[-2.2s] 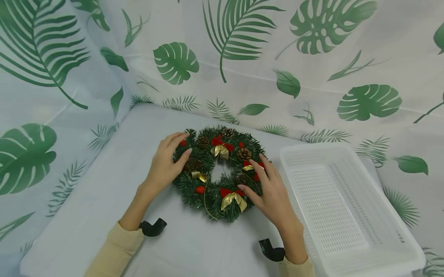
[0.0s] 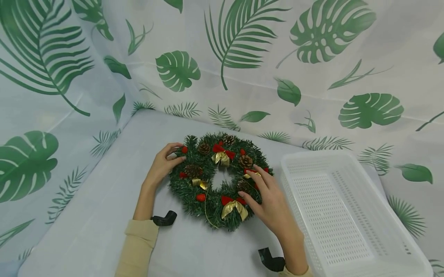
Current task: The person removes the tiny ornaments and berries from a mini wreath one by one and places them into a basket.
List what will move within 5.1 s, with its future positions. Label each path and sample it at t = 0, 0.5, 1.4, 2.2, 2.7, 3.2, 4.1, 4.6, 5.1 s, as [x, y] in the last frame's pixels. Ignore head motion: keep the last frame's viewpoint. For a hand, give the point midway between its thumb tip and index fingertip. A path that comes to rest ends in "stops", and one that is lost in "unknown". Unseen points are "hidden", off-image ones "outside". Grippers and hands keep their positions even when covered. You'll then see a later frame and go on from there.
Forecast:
small brown pine cone: [243, 185] [243, 185] [243, 185] [245, 189] [248, 187] [251, 184] [266, 185] [273, 185] [283, 189]
right hand: [251, 183] [252, 184] [246, 187] [248, 186] [251, 185] [255, 183] [269, 184] [278, 184] [292, 186]

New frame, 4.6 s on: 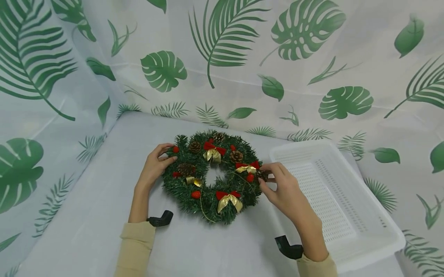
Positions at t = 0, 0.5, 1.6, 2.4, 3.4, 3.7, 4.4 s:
small brown pine cone: [264, 175] [273, 178] [300, 170] [294, 169] [286, 170] [285, 170] hidden
right hand: [268, 175] [281, 176] [310, 168] [302, 166] [291, 166] [289, 166] [287, 166]

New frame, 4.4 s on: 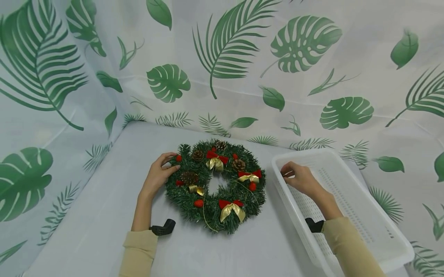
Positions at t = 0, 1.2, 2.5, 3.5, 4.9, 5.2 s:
right hand: [289, 174] [289, 173] [282, 163] [251, 164] [245, 164] [246, 164]

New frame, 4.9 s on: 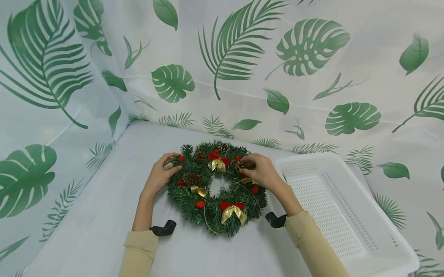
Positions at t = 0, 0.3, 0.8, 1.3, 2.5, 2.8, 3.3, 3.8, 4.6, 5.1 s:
small brown pine cone: [241, 166] [242, 166] [245, 165] [249, 162] [259, 159] [263, 160] [271, 160] [265, 159] [282, 165] [288, 170]
right hand: [247, 166] [248, 166] [251, 164] [255, 161] [266, 158] [271, 159] [279, 159] [275, 159] [290, 164] [297, 169]

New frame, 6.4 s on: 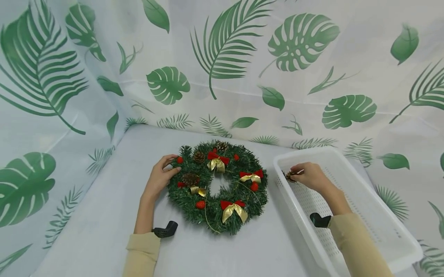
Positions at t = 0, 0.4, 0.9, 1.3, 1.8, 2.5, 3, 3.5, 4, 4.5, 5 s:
right hand: [297, 174] [298, 174] [294, 174] [295, 174] [300, 169] [298, 164] [292, 161] [281, 161] [264, 166] [244, 172] [227, 173]

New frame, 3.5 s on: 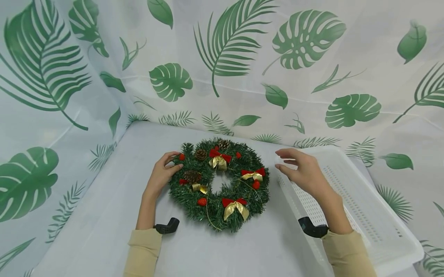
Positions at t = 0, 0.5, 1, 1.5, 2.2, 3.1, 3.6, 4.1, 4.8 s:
small brown pine cone: [194, 177] [194, 177] [194, 177] [194, 177] [194, 177] [193, 176] [195, 174] [196, 173] [205, 173]
right hand: [283, 160] [266, 164] [246, 170] [229, 171] [207, 174] [195, 174] [199, 172] [200, 171] [209, 171]

